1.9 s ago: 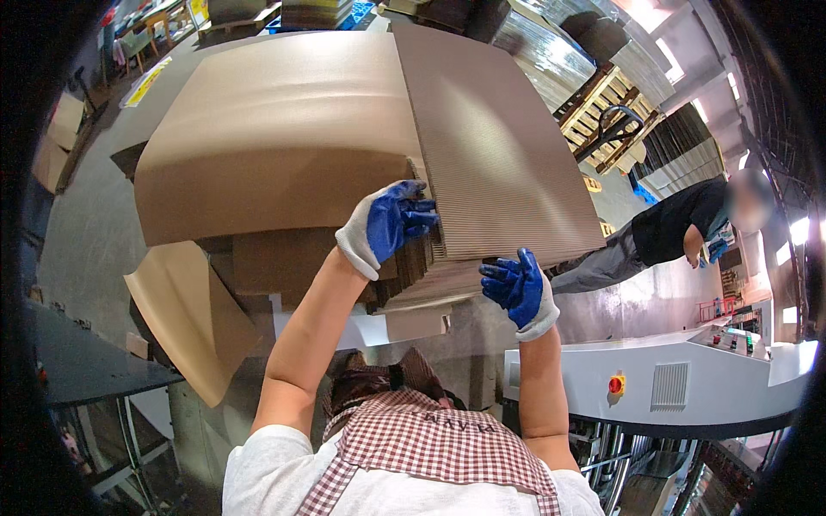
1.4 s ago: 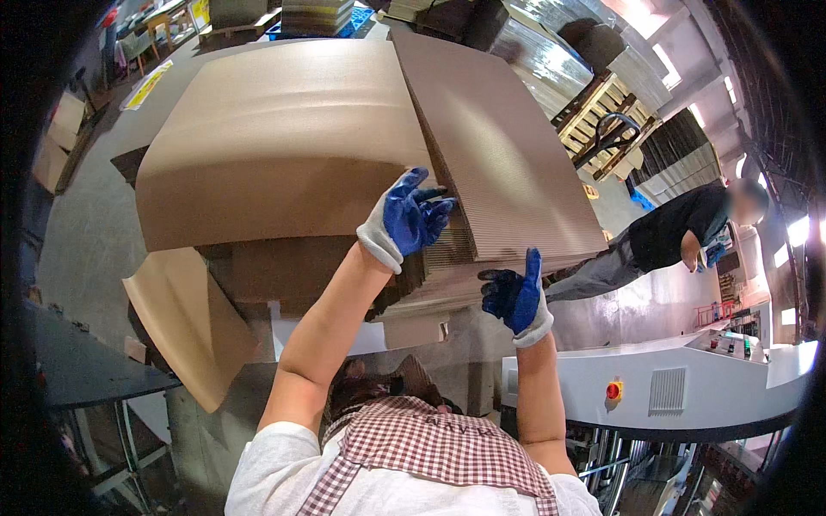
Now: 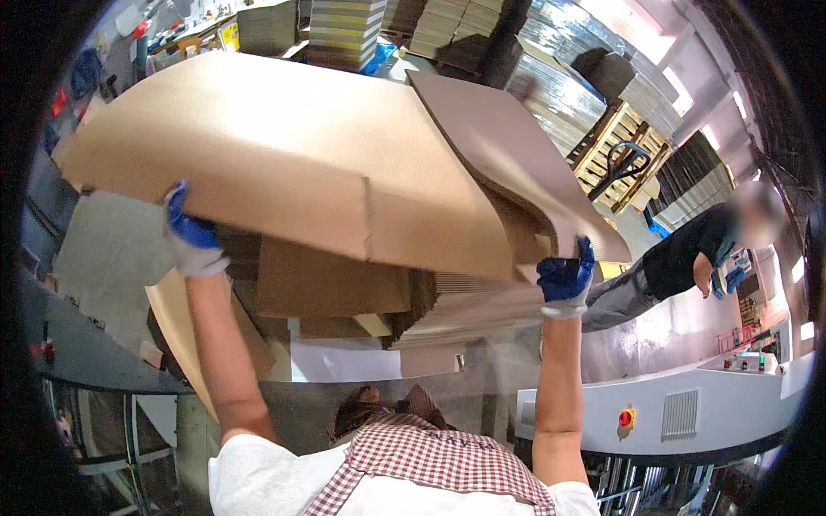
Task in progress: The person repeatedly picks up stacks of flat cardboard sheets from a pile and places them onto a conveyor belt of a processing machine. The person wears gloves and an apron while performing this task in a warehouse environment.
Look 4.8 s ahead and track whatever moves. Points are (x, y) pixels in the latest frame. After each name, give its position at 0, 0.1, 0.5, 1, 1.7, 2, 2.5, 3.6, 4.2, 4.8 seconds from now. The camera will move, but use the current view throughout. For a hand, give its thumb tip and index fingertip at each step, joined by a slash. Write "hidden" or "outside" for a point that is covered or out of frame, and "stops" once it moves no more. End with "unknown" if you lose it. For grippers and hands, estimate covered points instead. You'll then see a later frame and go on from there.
smooth brown paper sheet: (303, 161) (281, 189) (247, 296) (154, 322) (279, 293) stops
stack of corrugated cardboard sheets: (516, 155) (510, 166) (510, 182) (511, 182) (510, 205) (511, 206) (517, 207) (522, 210) (504, 208) (484, 193)
left hand: (184, 189)/(192, 174) (159, 233)/(167, 217) (148, 395)/(149, 397) (118, 331)/(102, 340) (440, 256)/(416, 243) (435, 250)/(410, 244) (427, 249)/(421, 250) (442, 286)/(442, 272) (400, 303)/(401, 290) (399, 314)/(396, 299)
right hand: (583, 242)/(566, 234) (571, 253)/(557, 247) (538, 276)/(528, 277) (538, 274)/(527, 278) (580, 295)/(576, 291) (596, 270)/(595, 271) (591, 267)/(587, 271) (511, 311)/(485, 307) (481, 328)/(457, 332) (490, 346)/(463, 348)

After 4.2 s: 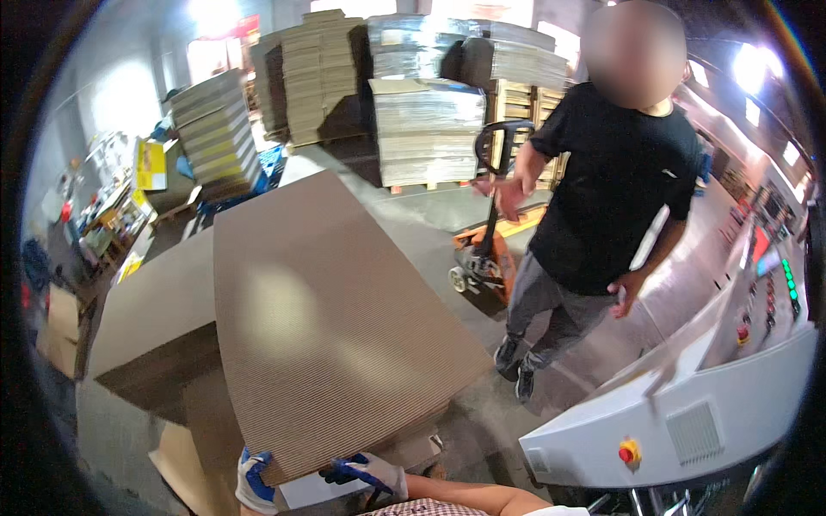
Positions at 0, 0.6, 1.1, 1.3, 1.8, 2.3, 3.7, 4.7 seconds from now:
stack of corrugated cardboard sheets: (329, 316) (308, 307) (315, 303) (312, 305) (315, 319) (319, 308) (308, 317) (312, 307)
left hand: (258, 457)/(260, 442) (259, 467)/(257, 453) (253, 464)/(255, 447) (256, 467)/(256, 450) (247, 474)/(250, 474) (245, 462)/(253, 465) (267, 457)/(266, 443) (264, 458)/(260, 442)
right hand: (343, 461)/(325, 468) (354, 479)/(337, 482) (371, 457)/(353, 462) (378, 444)/(361, 447) (517, 349)/(503, 331) (460, 356)/(465, 337) (484, 336)/(479, 324) (472, 350)/(472, 330)

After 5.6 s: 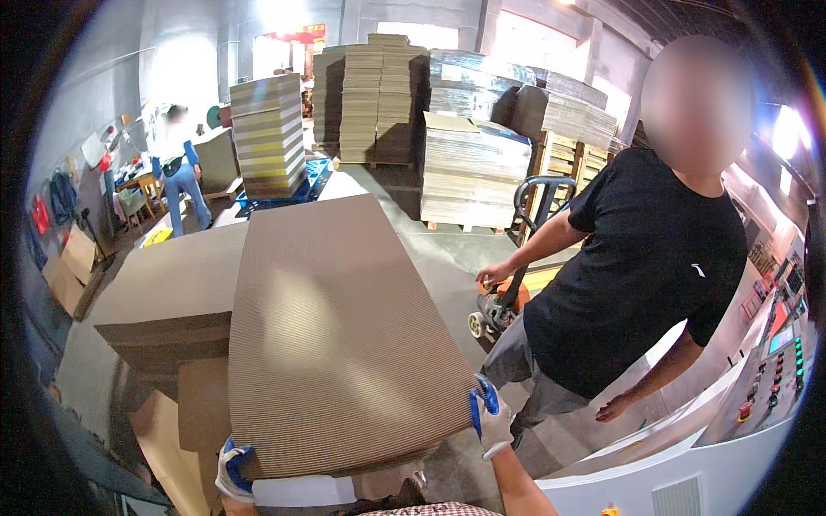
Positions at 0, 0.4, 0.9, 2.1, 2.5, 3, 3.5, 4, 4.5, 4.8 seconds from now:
left hand: (246, 450)/(247, 433) (243, 450)/(247, 436) (247, 446)/(251, 434) (237, 438)/(241, 448) (235, 437)/(233, 445) (234, 441)/(240, 441) (238, 441)/(241, 450) (234, 445)/(242, 448) (236, 436)/(242, 446) (239, 441)/(247, 429)
right hand: (474, 397)/(479, 378) (475, 396)/(480, 379) (475, 396)/(478, 379) (465, 390)/(470, 376) (470, 392)/(474, 377) (416, 432)/(433, 393) (428, 430)/(433, 410) stops

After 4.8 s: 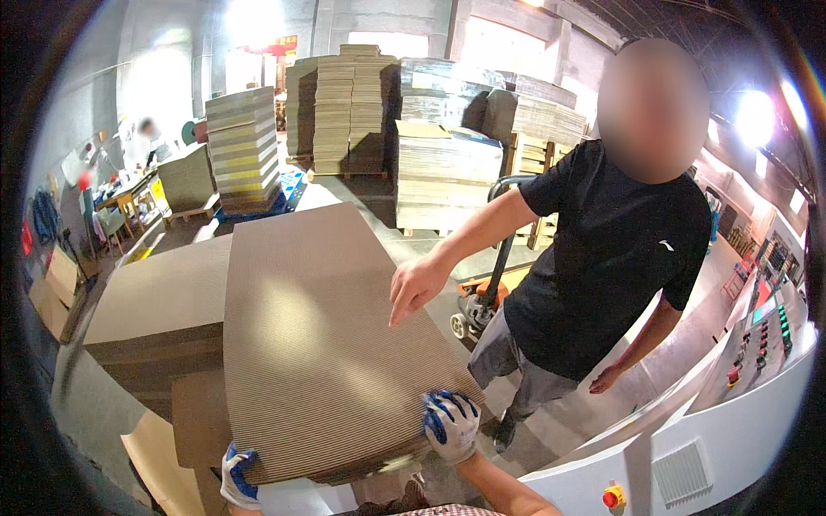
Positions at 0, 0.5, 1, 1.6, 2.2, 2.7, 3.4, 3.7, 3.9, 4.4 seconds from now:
stack of corrugated cardboard sheets: (329, 335) (329, 338) (333, 334) (332, 335) (317, 334) (289, 330) (279, 327) (285, 321) (278, 327) (325, 391)
left hand: (241, 449)/(247, 436) (234, 449)/(237, 451) (238, 449)/(244, 458) (237, 451)/(244, 450) (238, 453)/(243, 438) (272, 448)/(273, 431) (295, 445)/(291, 430) (307, 453)/(305, 434) (263, 412)/(292, 410) (234, 341)/(255, 343)
right hand: (426, 422)/(430, 402) (427, 421)/(430, 401) (425, 421)/(429, 401) (424, 422)/(428, 399) (425, 426)/(428, 401) (440, 411)/(443, 392) (363, 454)/(331, 443) (344, 450)/(327, 443) (348, 459)/(341, 449) outside

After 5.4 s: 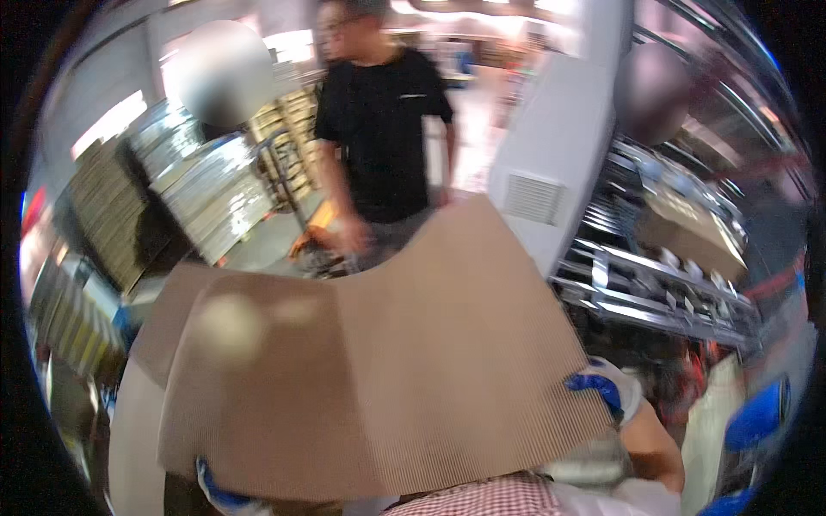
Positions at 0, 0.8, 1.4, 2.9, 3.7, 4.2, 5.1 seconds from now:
stack of corrugated cardboard sheets: (368, 381) (755, 335) (765, 238) (711, 223) (702, 216) hidden hidden
stack of corrugated cardboard sheets: (168, 316) (168, 316) (168, 316) (168, 316) (168, 316) (168, 316) (251, 323)
left hand: (214, 465)/(210, 448) (651, 339)/(649, 323) (708, 214)/(699, 203) (653, 205)/(643, 206) (662, 400)/(654, 393) (498, 463)/(463, 478) (311, 422)/(269, 406)
right hand: (583, 379)/(570, 374) (773, 428)/(778, 407) (799, 280)/(797, 276) (753, 268)/(755, 266) (686, 304)/(681, 299) (571, 373)/(560, 373) (347, 286)/(360, 262)

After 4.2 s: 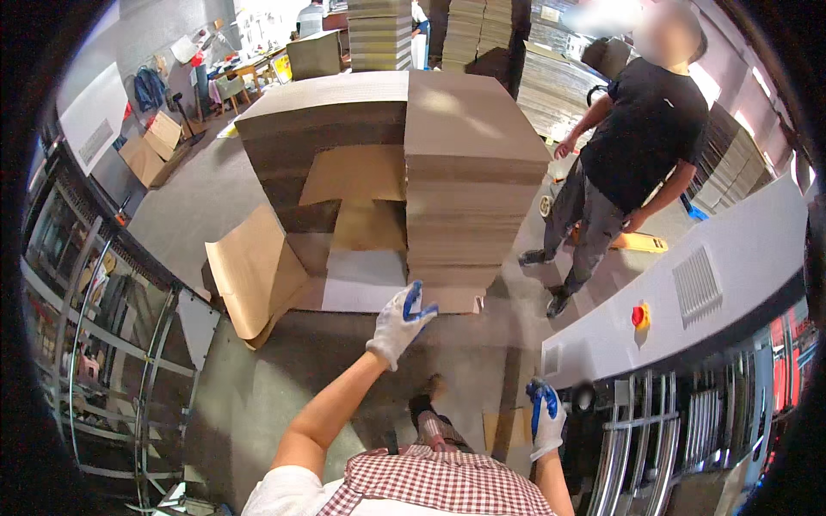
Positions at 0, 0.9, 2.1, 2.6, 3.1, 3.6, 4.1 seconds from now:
stack of corrugated cardboard sheets: (467, 114) (463, 95) (482, 104) (476, 96) (442, 82) (458, 93) (504, 147)
left hand: (436, 314)/(416, 286) (434, 172)/(433, 141) (399, 158)/(399, 166) (411, 143)/(417, 146) (460, 160)/(463, 161) (440, 121)/(451, 126) (436, 166)/(444, 163)
right hand: (541, 394)/(539, 384) (545, 173)/(568, 177) (543, 172)/(549, 179) (557, 179)/(560, 183) (502, 159)/(481, 164) (548, 197)/(544, 203) outside

